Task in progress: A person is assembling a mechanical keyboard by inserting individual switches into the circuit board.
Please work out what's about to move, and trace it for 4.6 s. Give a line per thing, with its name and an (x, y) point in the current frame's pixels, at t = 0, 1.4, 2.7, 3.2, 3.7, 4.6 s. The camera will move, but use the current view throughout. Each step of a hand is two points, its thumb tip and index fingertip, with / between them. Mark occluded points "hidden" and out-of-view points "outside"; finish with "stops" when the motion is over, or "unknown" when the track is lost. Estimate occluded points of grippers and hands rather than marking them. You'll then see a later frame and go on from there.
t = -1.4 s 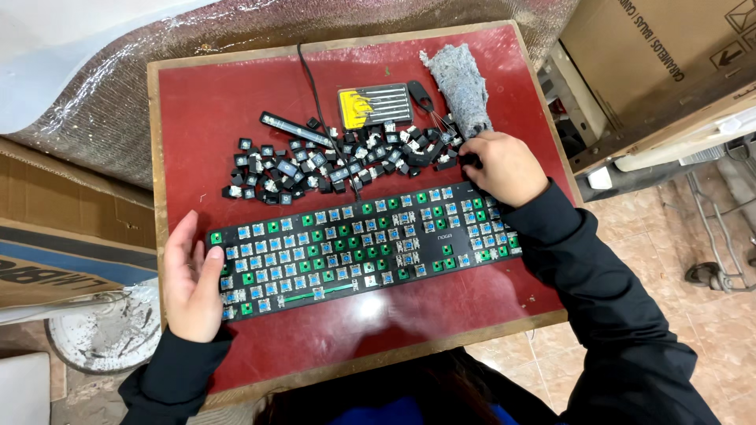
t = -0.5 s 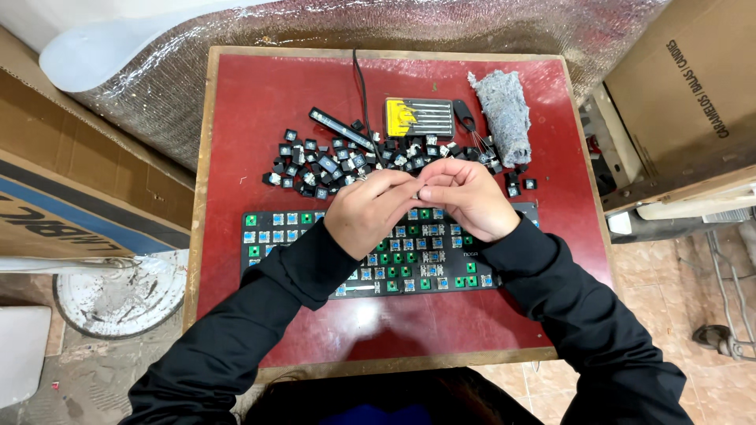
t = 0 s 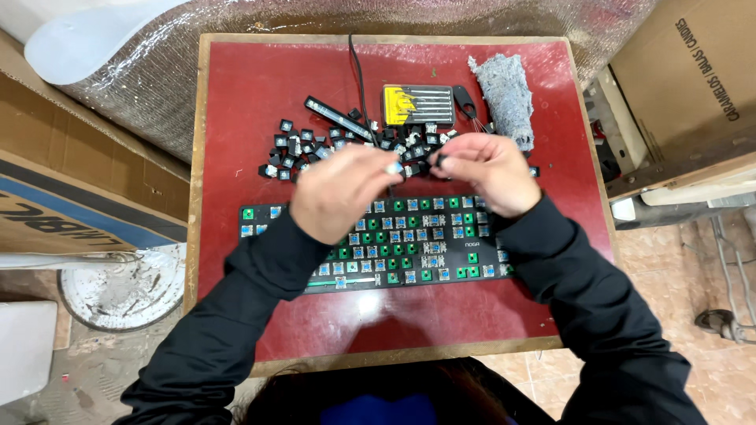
blue-stem keyboard switch: (393, 168) (401, 194) (417, 195) stops
blue-stem keyboard switch: hidden hidden hidden hidden (430, 191) (402, 149)
black keycap: (435, 159) (412, 202) (426, 192) stops
black keycap: hidden hidden hidden hidden (437, 191) (476, 177)
left hand: (402, 177)/(403, 166) (405, 203)/(408, 193) (403, 207)/(401, 197) (404, 183)/(392, 174) (436, 199)/(428, 185) (402, 153)/(410, 140)
right hand: (438, 174)/(432, 161) (413, 200)/(407, 195) (439, 206)/(438, 207) (438, 205)/(438, 206) (430, 203)/(433, 189) (479, 179)/(471, 170)

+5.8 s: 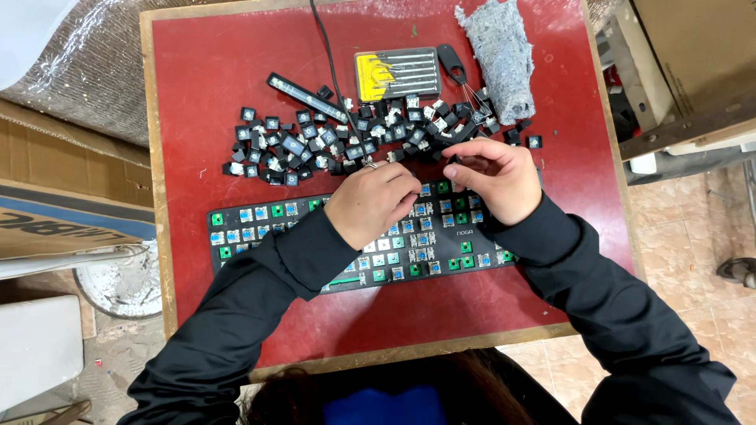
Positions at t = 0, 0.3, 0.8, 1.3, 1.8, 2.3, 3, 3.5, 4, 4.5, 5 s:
blue-stem keyboard switch: (411, 191) (411, 191) (412, 190) (412, 190) (413, 191) (412, 191) (396, 196) stops
blue-stem keyboard switch: hidden hidden hidden hidden hidden hidden (390, 160) (422, 149) (402, 148) (378, 147) (446, 188)
black keycap: (452, 159) (453, 159) (453, 158) (453, 159) (453, 159) (452, 160) (437, 161) hidden hidden hidden hidden
black keycap: hidden hidden hidden hidden hidden hidden hidden (422, 163) (458, 159) (498, 156) (496, 162)
left hand: (416, 190)/(415, 191) (414, 194)/(424, 194) (412, 191)/(411, 181) (413, 190)/(411, 185) (414, 190)/(413, 186) (412, 191)/(411, 184) (390, 165)/(397, 156) (406, 164)/(417, 150) (431, 180)/(434, 171) (388, 157)/(391, 157) (443, 189)/(450, 181)
right hand: (446, 172)/(447, 153) (446, 172)/(448, 153) (445, 172)/(449, 152) (445, 172)/(447, 153) (444, 173)/(447, 154) (444, 172)/(448, 155) (437, 165)/(436, 149) (429, 171)/(427, 155) (429, 185)/(428, 174) (474, 175)/(470, 164) (490, 170)/(488, 155)

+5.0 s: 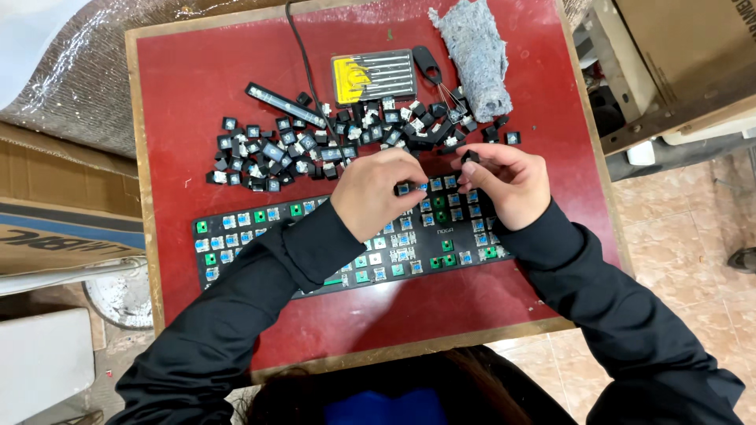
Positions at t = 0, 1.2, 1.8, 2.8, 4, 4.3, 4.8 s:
blue-stem keyboard switch: hidden hidden hidden (359, 140) (346, 137) (360, 197) (380, 214)
black keycap: (470, 158) (469, 159) (422, 163) hidden hidden hidden hidden
black keycap: hidden hidden hidden hidden (455, 150) (416, 167) (413, 170)
left hand: (419, 188)/(424, 179) (421, 187)/(419, 186) (352, 137)/(360, 125) (357, 146)/(360, 123) (364, 148)/(363, 128) (363, 201)/(369, 186) (370, 214)/(379, 217)
right hand: (464, 166)/(462, 152) (462, 167)/(459, 153) (425, 169)/(426, 155) (418, 177)/(413, 173) (461, 149)/(444, 144) (416, 178)/(411, 155) (416, 176)/(410, 159)

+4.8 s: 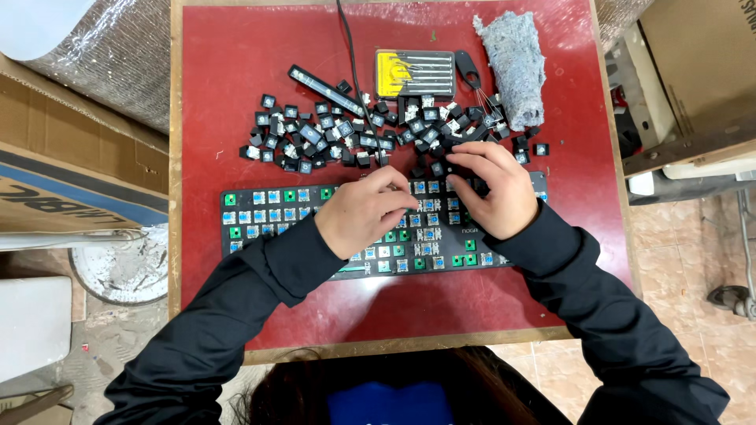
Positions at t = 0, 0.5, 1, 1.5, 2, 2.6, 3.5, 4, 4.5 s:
blue-stem keyboard switch: hidden hidden hidden hidden hidden hidden hidden (365, 189) (365, 206)
left hand: (401, 205)/(410, 208) (405, 207)/(408, 205) (412, 206)/(407, 205) (412, 207)/(401, 208) (331, 153)/(332, 142) (364, 166)/(357, 156) (419, 206)/(413, 203) (370, 188)/(369, 176) (364, 203)/(357, 200)
right hand: (451, 172)/(449, 155) (453, 171)/(450, 158) (451, 171)/(447, 161) (452, 171)/(447, 163) (451, 171)/(447, 166) (443, 175)/(437, 168) (419, 213)/(422, 208) (438, 168)/(439, 149) (444, 168)/(441, 149)

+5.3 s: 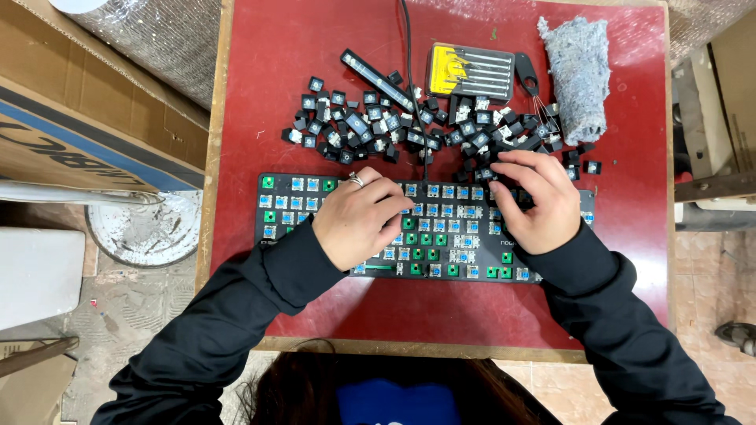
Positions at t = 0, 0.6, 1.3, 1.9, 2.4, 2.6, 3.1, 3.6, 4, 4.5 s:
left hand: (399, 209)/(407, 206) (396, 207)/(405, 205) (399, 211)/(400, 204) (408, 208)/(405, 202) (403, 213)/(399, 207) (400, 212)/(397, 204) (401, 209)/(402, 207) (404, 213)/(403, 207) (404, 207)/(400, 208) (434, 165)/(438, 161)

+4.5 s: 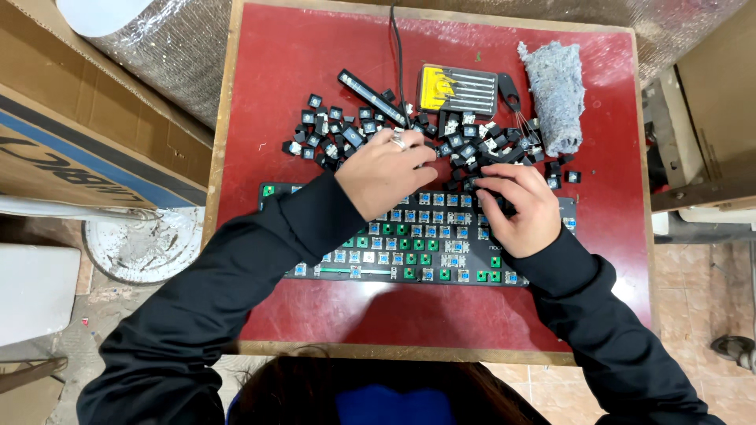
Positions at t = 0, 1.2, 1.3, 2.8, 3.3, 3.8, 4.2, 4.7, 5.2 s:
blue-stem keyboard switch: hidden hidden hidden hidden (494, 190) (389, 191) (372, 202) (362, 194) (362, 195)
black keycap: hidden hidden hidden hidden (498, 194) (468, 192) hidden hidden hidden
left hand: (425, 174)/(428, 170) (435, 165)/(441, 160) (430, 160)/(437, 154) (497, 186)/(494, 180) (483, 198)/(484, 187) (384, 188)/(389, 176) (369, 202)/(377, 190) (357, 193)/(364, 186) (365, 198)/(363, 188)
right hand: (482, 185)/(477, 181) (479, 190)/(476, 187) (478, 190)/(475, 188) (490, 190)/(486, 178) (487, 195)/(483, 186) (463, 204)/(467, 183) (484, 190)/(483, 160) (479, 190)/(477, 168) (478, 190)/(475, 169)

